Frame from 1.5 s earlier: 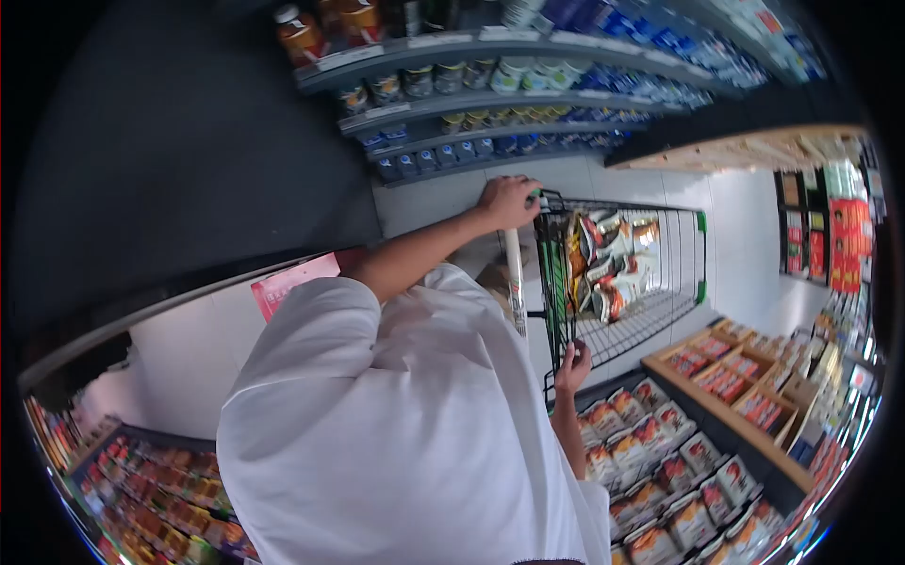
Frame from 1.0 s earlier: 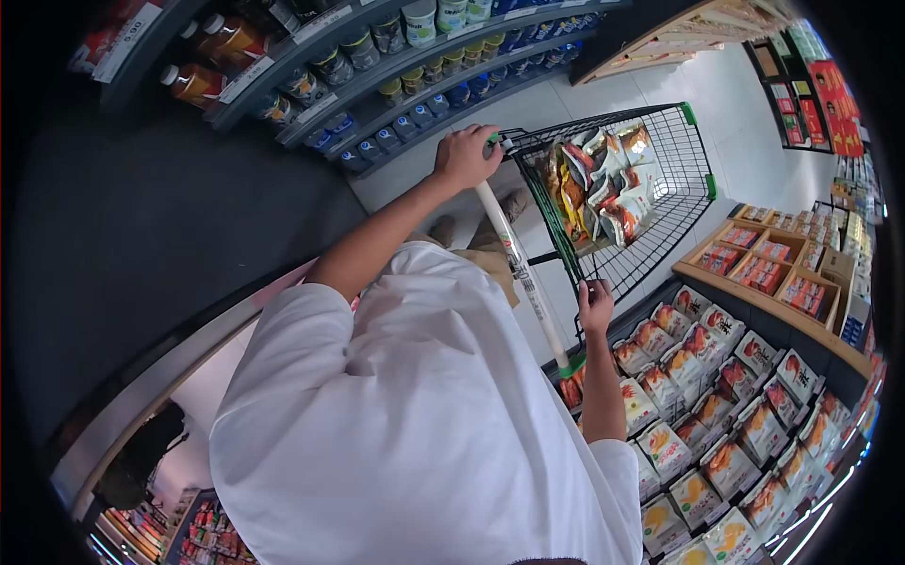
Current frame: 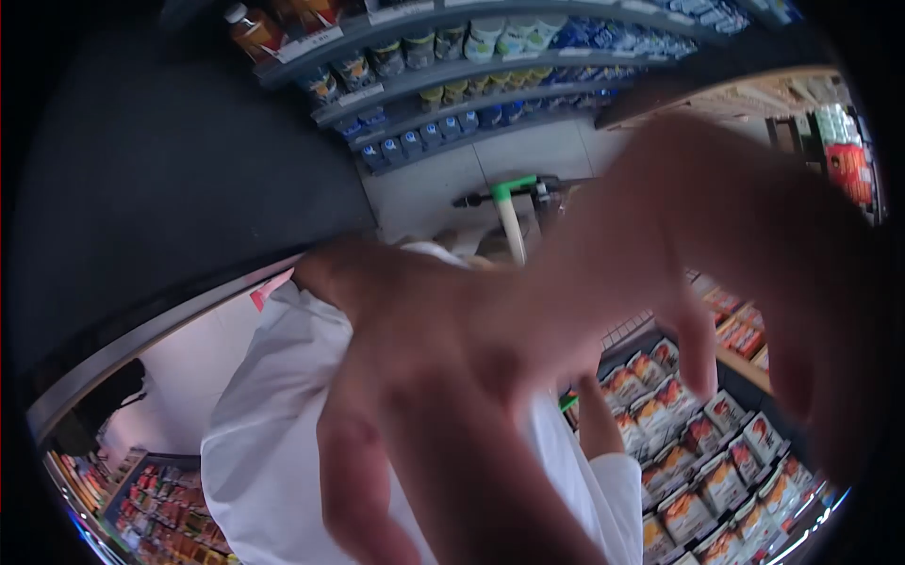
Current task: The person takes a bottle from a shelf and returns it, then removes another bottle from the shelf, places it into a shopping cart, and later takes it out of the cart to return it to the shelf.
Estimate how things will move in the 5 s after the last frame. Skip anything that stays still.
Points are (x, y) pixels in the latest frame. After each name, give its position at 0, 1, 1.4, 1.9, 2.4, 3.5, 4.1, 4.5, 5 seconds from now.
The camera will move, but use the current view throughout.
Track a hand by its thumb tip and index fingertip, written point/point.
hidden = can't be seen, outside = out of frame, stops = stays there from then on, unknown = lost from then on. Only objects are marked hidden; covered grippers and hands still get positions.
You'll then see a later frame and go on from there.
shopping cart with green corners: (601, 247) (619, 246) stops
left hand: (614, 427)/(728, 418) (568, 522)/outside (593, 153)/(629, 119) (446, 8)/outside outside outside outside outside outside

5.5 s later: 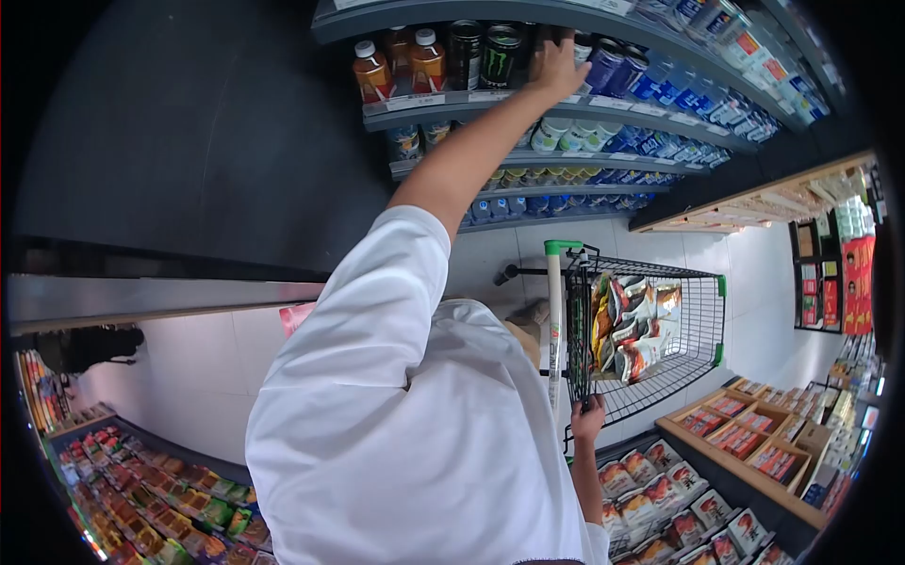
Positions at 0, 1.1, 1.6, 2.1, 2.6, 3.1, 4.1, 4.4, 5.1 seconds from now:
left hand: (588, 66)/(567, 26) (593, 300)/(588, 286) (589, 300)/(584, 286) stops

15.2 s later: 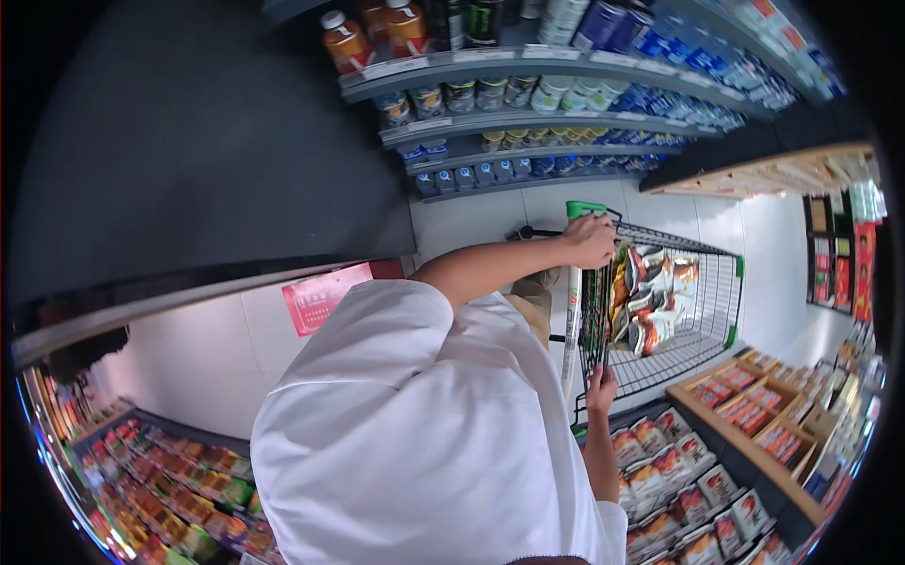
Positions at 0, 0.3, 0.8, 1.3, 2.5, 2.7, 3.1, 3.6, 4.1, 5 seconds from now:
shopping cart with green corners: (659, 304) (652, 305) (644, 314) (653, 328) (669, 369) (671, 372) (675, 375) (672, 384) (670, 388) (677, 373)
left hand: (606, 256)/(600, 253) (603, 259)/(596, 256) (589, 283)/(581, 278) (596, 300)/(599, 293) (604, 319)/(604, 314) (605, 322)/(605, 316) (603, 329)/(608, 319) (598, 349)/(602, 337) (597, 363)/(602, 352) (613, 337)/(622, 330)
right hand: (600, 363)/(594, 376) (599, 366)/(593, 374) (592, 378)/(587, 385) (599, 391)/(595, 401) (609, 407)/(608, 410) (611, 408)/(610, 410) (609, 413)/(610, 415) (608, 425)/(609, 424) (604, 432)/(608, 431) (604, 423)/(609, 425)

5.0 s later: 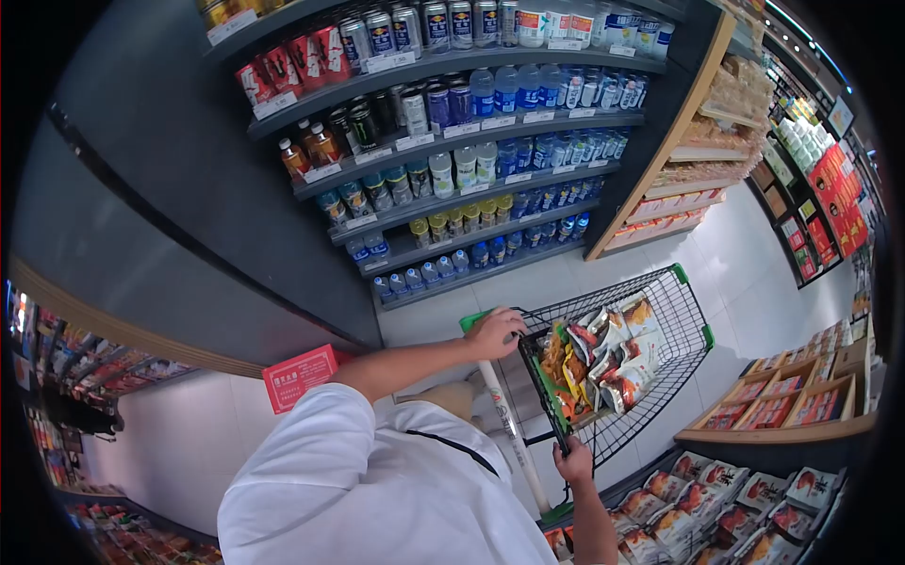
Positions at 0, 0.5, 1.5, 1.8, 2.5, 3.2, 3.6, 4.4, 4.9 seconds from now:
shopping cart with green corners: (609, 362) (613, 338) (631, 327) (638, 323) (631, 324) (623, 334) (624, 332) (619, 337) (617, 337)
clear bottle with blue label: (481, 95) (481, 95) (492, 95) (492, 104) (568, 234) (572, 289) (573, 300) (566, 309) (560, 307)
left hand: (514, 339)/(522, 330) (477, 91)/(467, 75) (496, 109)/(497, 84) (496, 117)/(494, 92) (567, 190)/(591, 221) (574, 254)/(591, 289) (577, 265)/(592, 292) (572, 273)/(586, 304) (570, 269)/(585, 303)
right hand: (555, 445)/(564, 448) (562, 436)/(564, 433) (587, 424)/(590, 419) (593, 416)/(595, 412) (585, 407)/(587, 405) (581, 413)/(583, 406) (581, 413)/(583, 405) (580, 416)/(583, 412) (577, 411)/(582, 413)

